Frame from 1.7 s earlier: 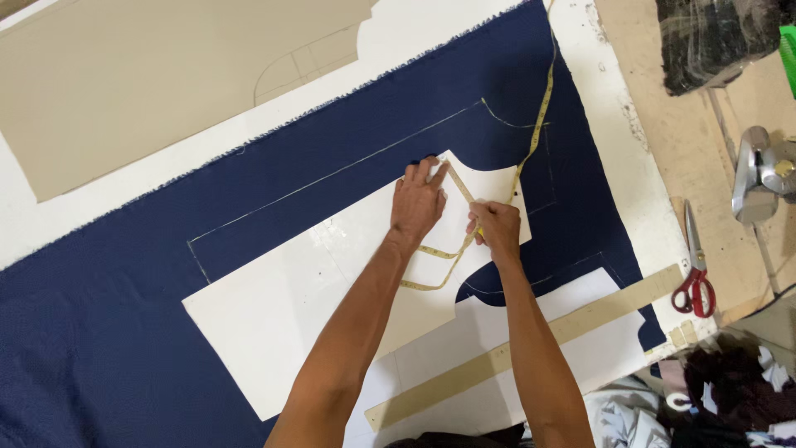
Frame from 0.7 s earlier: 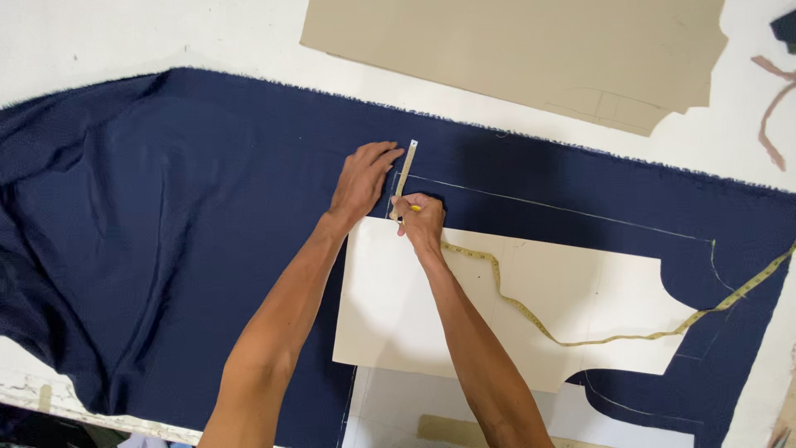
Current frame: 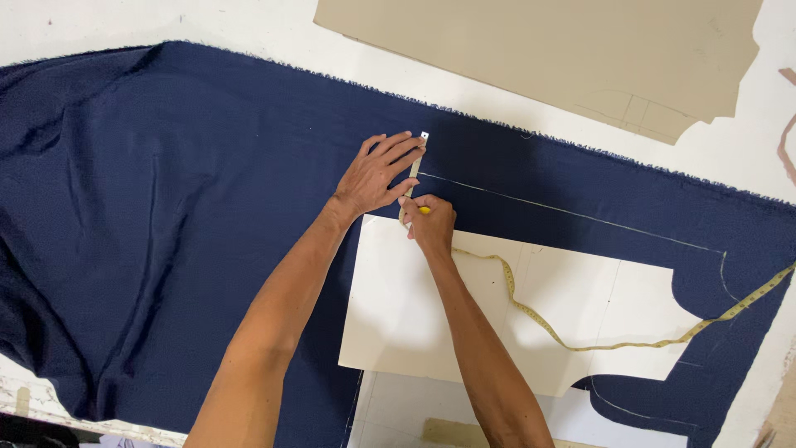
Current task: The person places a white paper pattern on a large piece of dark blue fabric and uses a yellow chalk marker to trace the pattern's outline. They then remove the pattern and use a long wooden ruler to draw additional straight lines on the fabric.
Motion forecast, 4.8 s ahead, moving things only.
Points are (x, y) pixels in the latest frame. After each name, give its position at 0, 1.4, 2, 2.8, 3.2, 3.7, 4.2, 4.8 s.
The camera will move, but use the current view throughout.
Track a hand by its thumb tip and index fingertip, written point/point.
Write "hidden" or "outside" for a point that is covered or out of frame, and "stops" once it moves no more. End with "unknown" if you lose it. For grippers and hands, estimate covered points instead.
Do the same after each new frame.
yellow measuring tape: (547, 329) (558, 326) (570, 311) (559, 336) stops
left hand: (418, 181)/(422, 149) (416, 180)/(425, 140) (427, 178)/(438, 146) (401, 173)/(422, 151) (410, 184)/(419, 151) (414, 184)/(421, 152) stops

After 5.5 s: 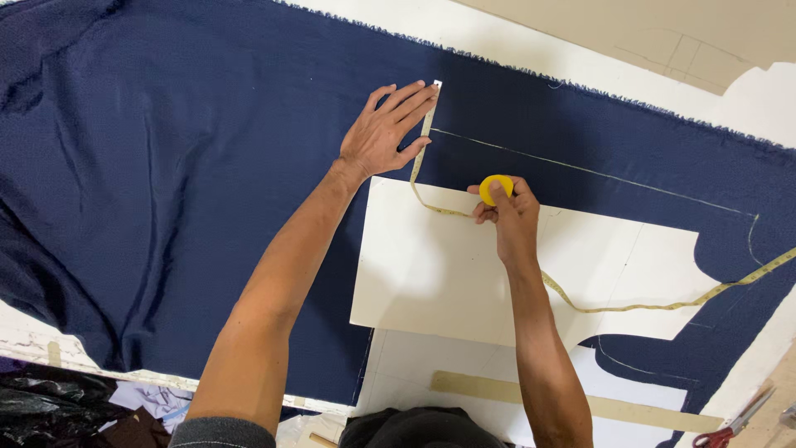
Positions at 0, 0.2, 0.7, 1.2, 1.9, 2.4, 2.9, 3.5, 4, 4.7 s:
yellow measuring tape: (578, 309) (578, 310) (579, 310) (578, 309) (578, 311) (578, 309) (578, 308) (593, 307) (605, 304) (632, 300)
round yellow chalk marker: (496, 189) (499, 180) (493, 178) (490, 194) (494, 173) (498, 149) (490, 120) (467, 76) (445, 63) (438, 67)
right hand: (496, 178)/(488, 181) (497, 172)/(493, 171) (490, 173)/(488, 172) (487, 190)/(484, 189) (491, 170)/(489, 168) (495, 146)/(493, 144) (486, 121)/(486, 116) (469, 82)/(468, 75) (444, 66)/(448, 59) (446, 71)/(448, 67)

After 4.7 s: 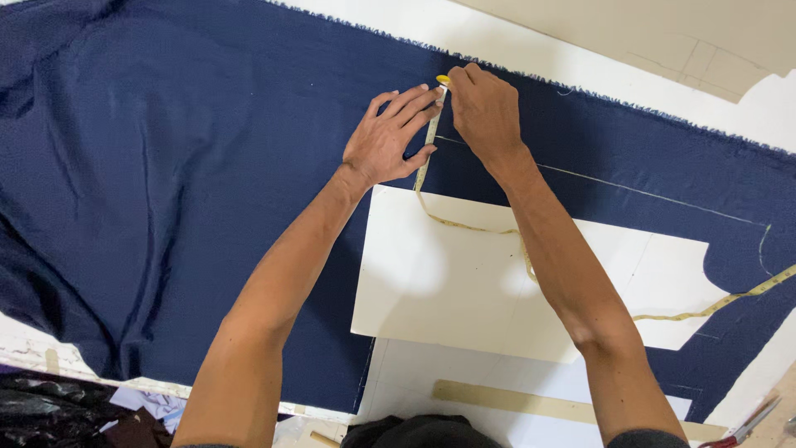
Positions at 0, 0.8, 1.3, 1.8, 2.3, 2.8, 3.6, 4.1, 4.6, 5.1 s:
yellow measuring tape: (641, 317) (617, 351) (665, 371) (685, 375) (714, 377) (733, 374) (737, 367) (753, 367) (754, 363) (749, 367)
round yellow chalk marker: (444, 80) (456, 205) (655, 289) (677, 292) (674, 295) (682, 298) (685, 295) (778, 217) (771, 172) (753, 235)
left hand: (431, 152)/(439, 106) (437, 141)/(437, 109) (622, 194)/(617, 164) (699, 213)/(700, 179) (710, 225)/(718, 181) (710, 224)/(724, 181) (714, 220)/(726, 180) (712, 223)/(727, 184) (710, 221)/(722, 184) (712, 222)/(719, 186)
right hand: (452, 84)/(454, 80) (435, 217)/(444, 216) (637, 274)/(630, 274) (668, 280)/(663, 278) (667, 281)/(663, 284) (672, 283)/(670, 284) (671, 280)/(669, 284) (779, 218)/(786, 209) (777, 172)/(779, 168) (754, 240)/(765, 212)

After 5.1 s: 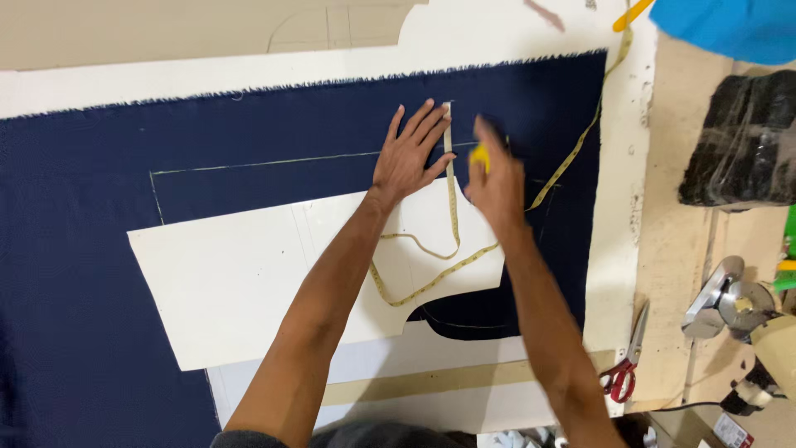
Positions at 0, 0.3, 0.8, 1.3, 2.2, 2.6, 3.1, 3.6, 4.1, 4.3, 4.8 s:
yellow measuring tape: (420, 290) (412, 297) (497, 246) (472, 243) stops
round yellow chalk marker: (479, 156) (463, 216) (638, 291) hidden hidden hidden hidden hidden (311, 202) (265, 199) (176, 179)
left hand: (454, 155)/(448, 119) (422, 155)/(417, 126) (191, 280)/(143, 290) (194, 285)/(160, 292) (178, 211)/(177, 219) (176, 193)/(171, 201) (176, 193)/(170, 201) (208, 235)/(188, 215) (208, 230)/(193, 210) stops
right hand: (478, 159)/(480, 130) (442, 206)/(457, 212) (608, 282)/(615, 288) (475, 217)/(494, 210) (517, 205)/(539, 208) (513, 188)/(550, 175) (502, 178)/(553, 153) (509, 167)/(551, 148) (307, 202)/(311, 199) (256, 198)/(271, 194) (176, 184)/(173, 163)

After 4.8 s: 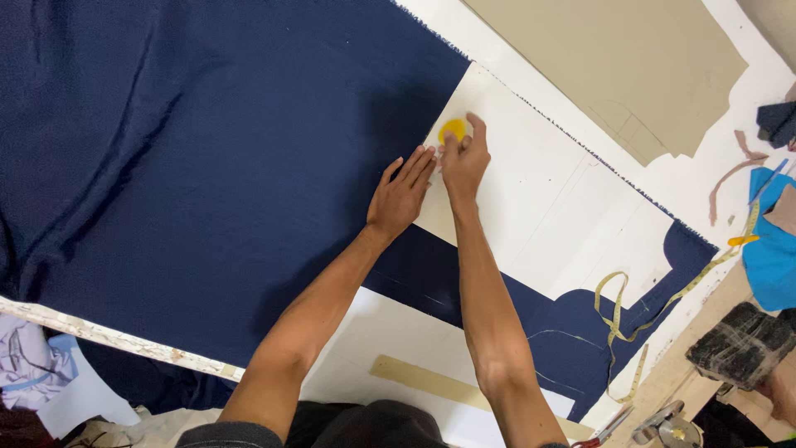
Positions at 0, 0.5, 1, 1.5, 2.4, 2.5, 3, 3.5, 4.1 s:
round yellow chalk marker: (453, 131) (449, 115) (479, 61) (587, 276) (610, 380) (613, 378) (630, 364) (647, 351) (651, 358)
left hand: (427, 184)/(433, 158) (424, 183)/(428, 158) (424, 184)/(429, 157) (445, 195)/(418, 158) (410, 232)/(404, 212) (413, 223)/(405, 204) (399, 215)/(387, 196) (414, 219)/(401, 196) (472, 176)/(473, 150)
right hand: (451, 135)/(463, 116) (446, 117)/(457, 101) (478, 58)/(485, 49) (589, 275)/(596, 268) (612, 382)/(616, 368) (613, 361)/(613, 348) (610, 326)/(634, 327) (614, 325)/(641, 328) (623, 335)/(646, 335)

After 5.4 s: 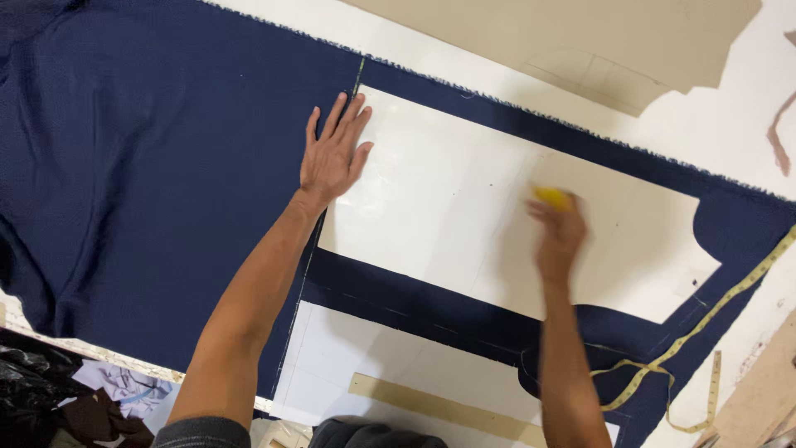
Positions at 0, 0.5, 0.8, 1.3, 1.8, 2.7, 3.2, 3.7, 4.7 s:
round yellow chalk marker: (551, 197) (373, 82) (353, 80) (404, 91) (363, 82) (402, 99) (537, 139) (540, 146) (707, 194)
left hand: (369, 141)/(368, 108) (364, 142)/(364, 108) (365, 141)/(365, 108) (366, 140)/(360, 110) (373, 133)/(359, 96) (375, 135)/(372, 95) (380, 136)/(377, 94) (389, 148)/(375, 100) (390, 151)/(373, 104)
right hand: (549, 200)/(552, 185) (379, 85)/(379, 81) (362, 83)/(361, 81) (409, 95)/(414, 92) (369, 87)/(370, 79) (407, 103)/(410, 94) (539, 142)/(542, 139) (545, 148)/(548, 144) (713, 199)/(710, 195)

